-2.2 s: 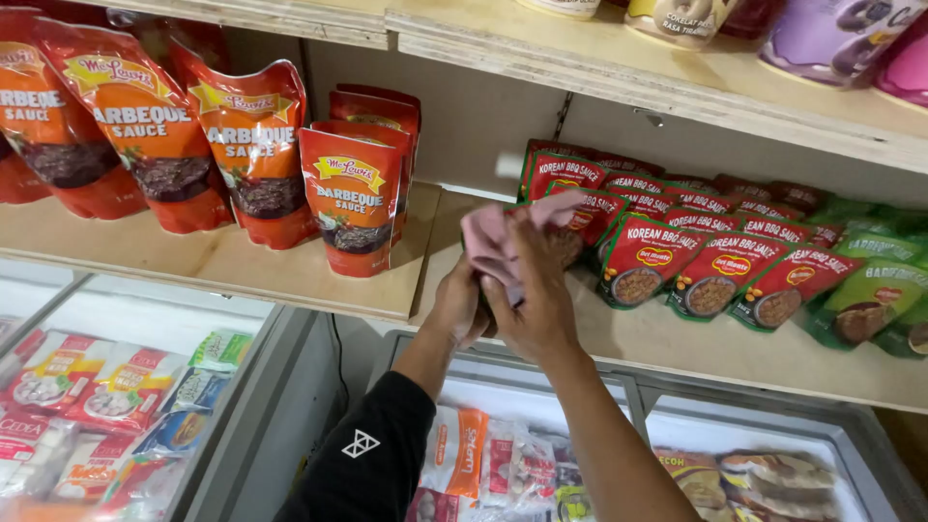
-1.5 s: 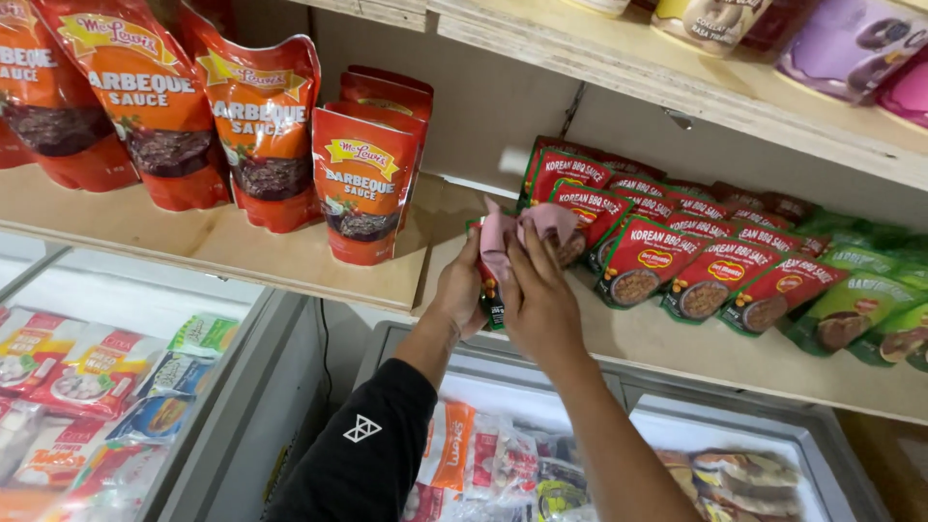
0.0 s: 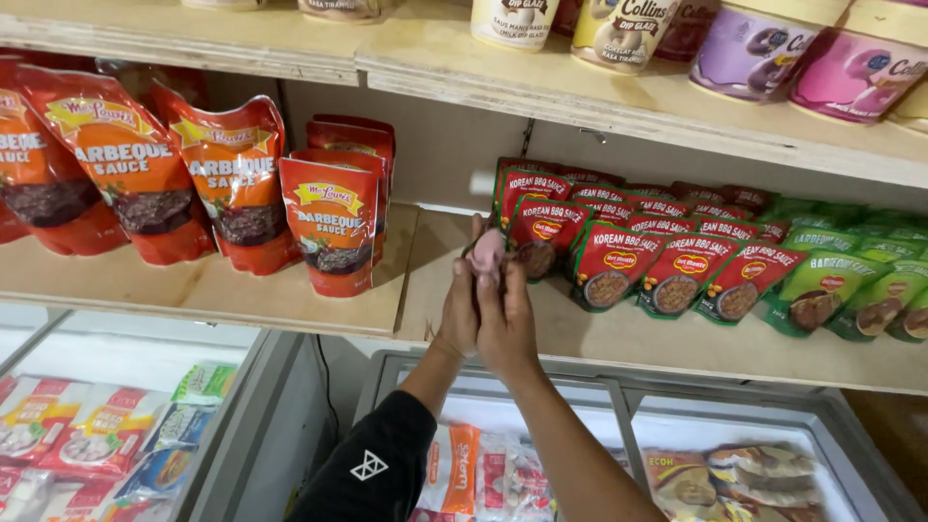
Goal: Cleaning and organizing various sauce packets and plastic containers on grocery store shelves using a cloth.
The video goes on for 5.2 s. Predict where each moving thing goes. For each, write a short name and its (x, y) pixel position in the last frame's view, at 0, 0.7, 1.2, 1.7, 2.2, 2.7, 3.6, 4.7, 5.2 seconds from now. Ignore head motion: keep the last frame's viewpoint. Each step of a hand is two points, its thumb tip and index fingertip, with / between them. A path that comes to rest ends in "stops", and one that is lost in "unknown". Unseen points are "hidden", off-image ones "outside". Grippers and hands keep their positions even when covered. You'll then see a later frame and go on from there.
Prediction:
pink cleaning cloth: (489, 252) (520, 274) (523, 271) (525, 268) (500, 245) (473, 280) (431, 333) (446, 312) (461, 308)
red Korean BBQ sauce pouch: (473, 261) (494, 278) (517, 279) (512, 254) (528, 291) (498, 280) (464, 254) (449, 198) (450, 197)
left hand: (456, 259)/(478, 222) (486, 257)/(498, 242) (498, 265)/(497, 254) (560, 310)/(564, 284) (507, 249)/(507, 233) (505, 343)/(460, 302) (418, 281)/(413, 273) (459, 306)/(446, 306) (458, 305)/(444, 308)
right hand: (483, 275)/(485, 258) (516, 286)/(520, 279) (564, 272)/(531, 260) (561, 280)/(541, 270) (564, 275)/(540, 258) (529, 289)/(545, 248) (459, 282)/(497, 254) (455, 232)/(484, 204) (463, 237)/(490, 196)

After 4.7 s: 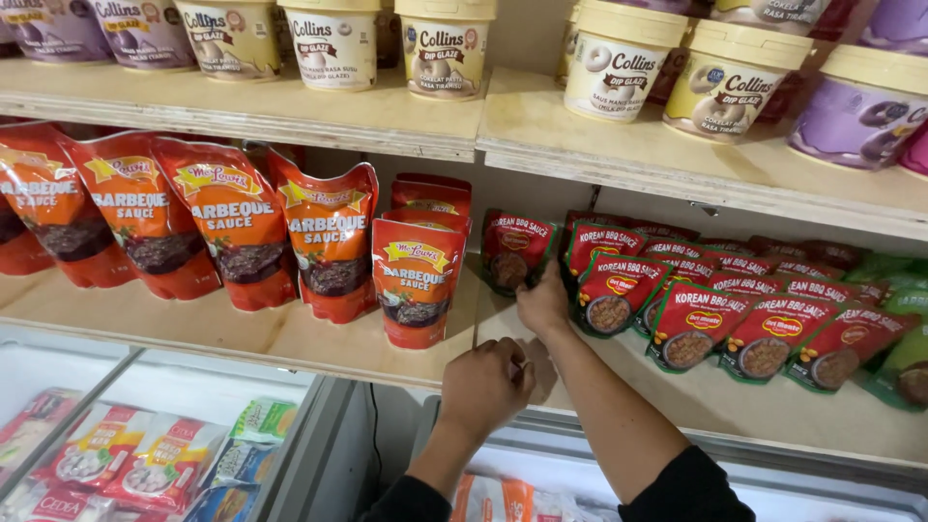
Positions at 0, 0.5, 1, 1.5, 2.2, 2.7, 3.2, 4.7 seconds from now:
pink cleaning cloth: (519, 371) (533, 366) (545, 362) (557, 358) (638, 336) (623, 305) (596, 319) hidden
red Korean BBQ sauce pouch: (613, 294) (613, 294) (613, 294) (613, 294) (609, 322) (593, 333) (574, 331) (568, 328)
left hand: (532, 366)/(518, 365) (530, 364)/(515, 366) (530, 363)/(515, 364) (545, 318)/(550, 308) (569, 309)/(564, 310) (552, 339)/(561, 297) (515, 306)/(564, 297) (494, 306)/(543, 290)
right hand: (517, 284)/(546, 256) (524, 288)/(551, 247) (518, 286)/(536, 256) (560, 362)/(556, 322) (638, 345)/(652, 345) (618, 313)/(635, 306) (604, 331)/(598, 328) (571, 347)/(588, 308)

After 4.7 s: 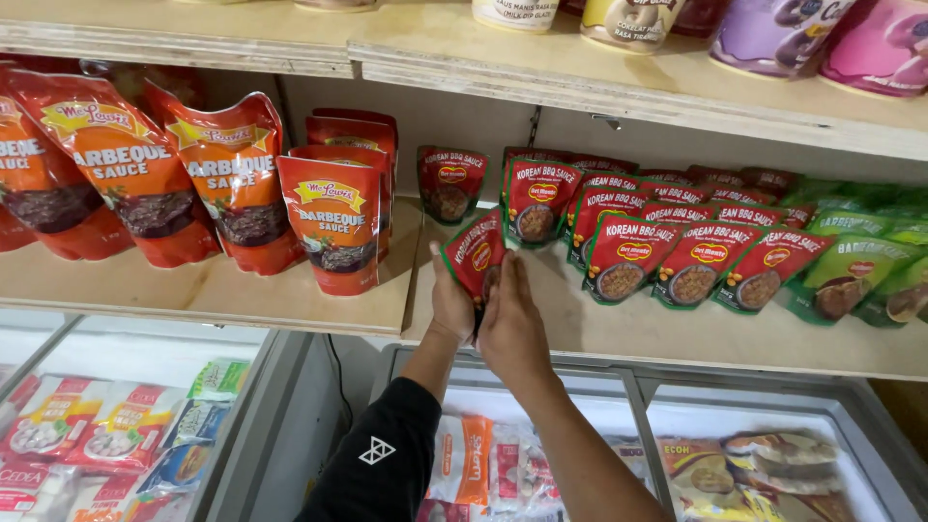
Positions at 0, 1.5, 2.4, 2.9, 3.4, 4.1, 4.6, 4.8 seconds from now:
pink cleaning cloth: hidden (495, 275) (531, 259) (529, 279) (484, 320) (509, 305) (527, 296) hidden
red Korean BBQ sauce pouch: (477, 261) (500, 243) (494, 264) (492, 252) (456, 241) (492, 261) (481, 264) (480, 260)
left hand: (422, 248)/(476, 231) (465, 251)/(485, 248) (459, 244)/(491, 253) (452, 242)/(486, 243) (471, 248)/(464, 233) (528, 295)/(461, 218) (510, 307)/(432, 234) (510, 298)/(423, 235)
right hand: (496, 284)/(512, 244) (507, 282)/(491, 258) (533, 285)/(519, 265) (501, 302)/(523, 255) (483, 315)/(476, 293) (526, 279)/(518, 267) (548, 276)/(546, 266) (523, 295)/(532, 296)

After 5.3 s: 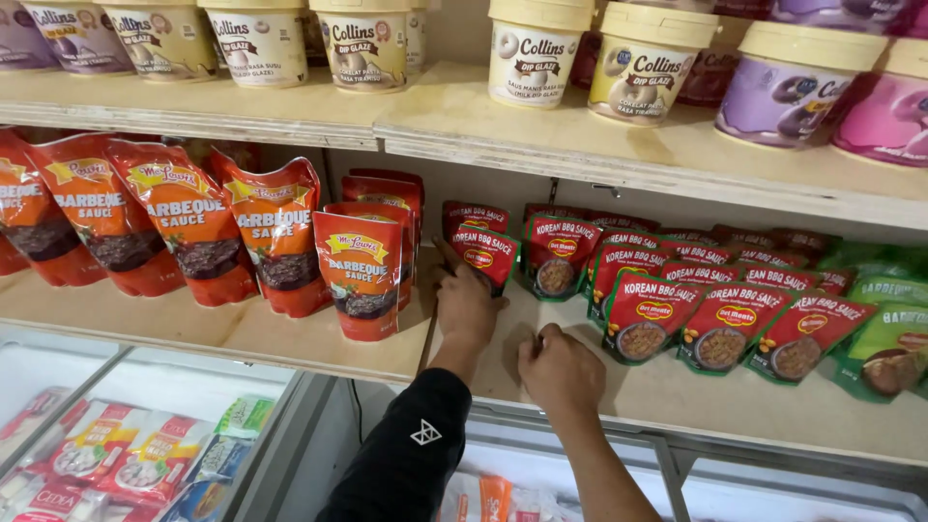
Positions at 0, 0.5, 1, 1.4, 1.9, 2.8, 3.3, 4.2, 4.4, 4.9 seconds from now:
pink cleaning cloth: hidden hidden hidden hidden (508, 331) (568, 314) (511, 281) (494, 304) (498, 283) (509, 317)
red Korean BBQ sauce pouch: (481, 258) (476, 240) (472, 234) stops
red Korean BBQ sauce pouch: (560, 255) (560, 255) (560, 255) (560, 255) (560, 255) (561, 251) (511, 261) (498, 272) (498, 265) (505, 275)
left hand: (507, 305)/(472, 284) (501, 283)/(481, 277) (503, 314)/(463, 287) (533, 357)/(533, 344) (507, 326)/(499, 308) (566, 276)/(524, 256) (499, 293)/(511, 279) (461, 263)/(503, 257) (474, 264)/(511, 257) (457, 261)/(517, 268)
right hand: (526, 340)/(545, 346) (526, 339)/(541, 349) (527, 338)/(542, 341) (523, 334)/(539, 308) (519, 333)/(525, 296) (562, 318)/(571, 308) (526, 294)/(531, 262) (490, 305)/(497, 303) (501, 292)/(503, 272) (509, 338)/(505, 333)

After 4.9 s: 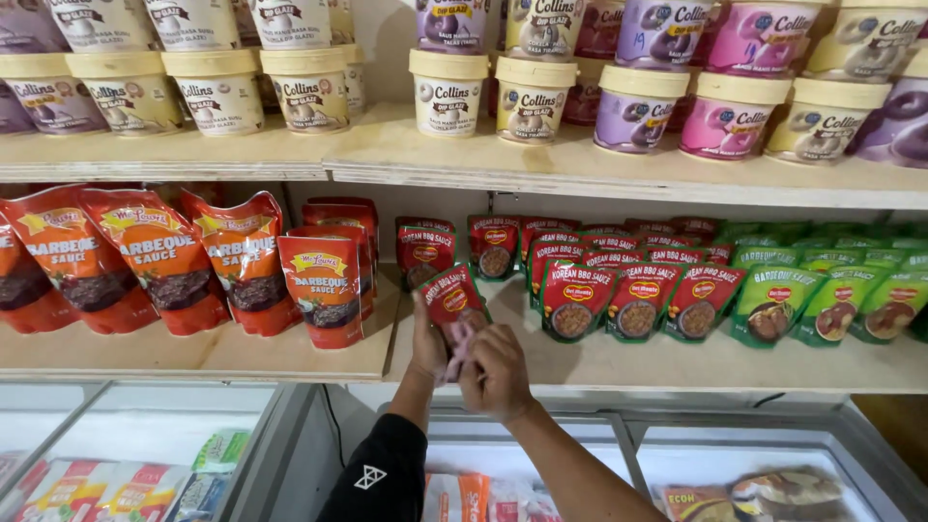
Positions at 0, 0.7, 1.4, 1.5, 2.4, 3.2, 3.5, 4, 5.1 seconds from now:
pink cleaning cloth: (460, 345) (505, 312) (491, 298) (507, 301) hidden (493, 344) (493, 360) (493, 388) (478, 370)
red Korean BBQ sauce pouch: (452, 304) (456, 297) (464, 340) (476, 342) (452, 337) (415, 296) stops
left hand: (406, 295)/(466, 295) (419, 274)/(454, 270) (470, 312)/(480, 301) (468, 306)/(468, 290) (484, 369)/(390, 308) (445, 340)/(390, 298) (430, 358)/(401, 319) (426, 359)/(392, 322) (425, 353)/(393, 319)
right hand: (461, 365)/(457, 361) (495, 302)/(487, 305) (493, 286)/(483, 283) (497, 291)/(491, 284) (498, 344)/(506, 352) (499, 341)/(490, 320) (456, 321)/(469, 294) (511, 385)/(504, 369) (486, 398)/(482, 385)

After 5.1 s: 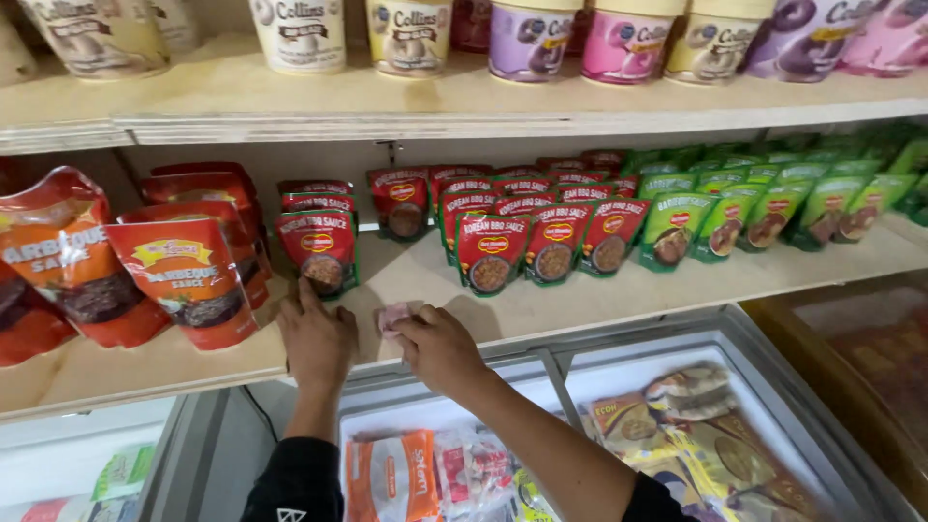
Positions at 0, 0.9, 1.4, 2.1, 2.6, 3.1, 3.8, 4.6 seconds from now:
pink cleaning cloth: (396, 319) (426, 333) (717, 274) (316, 344) hidden hidden (413, 253) (405, 256)
red Korean BBQ sauce pouch: (402, 203) (402, 203) (402, 203) (402, 203) (402, 203) (392, 197) (396, 275) (408, 318)
left hand: (342, 311)/(301, 280) (375, 325)/(367, 299) (477, 332)/(475, 313) (278, 315)/(280, 326) (402, 280)/(398, 274) (408, 220)/(391, 230) (402, 285)/(398, 258) (377, 264)/(420, 263)
right hand: (407, 345)/(401, 333) (436, 347)/(430, 331) (722, 273)/(729, 276) (332, 341)/(318, 325) (401, 323)/(400, 295) (417, 286)/(410, 269) (421, 263)/(417, 226) (419, 279)/(408, 242)

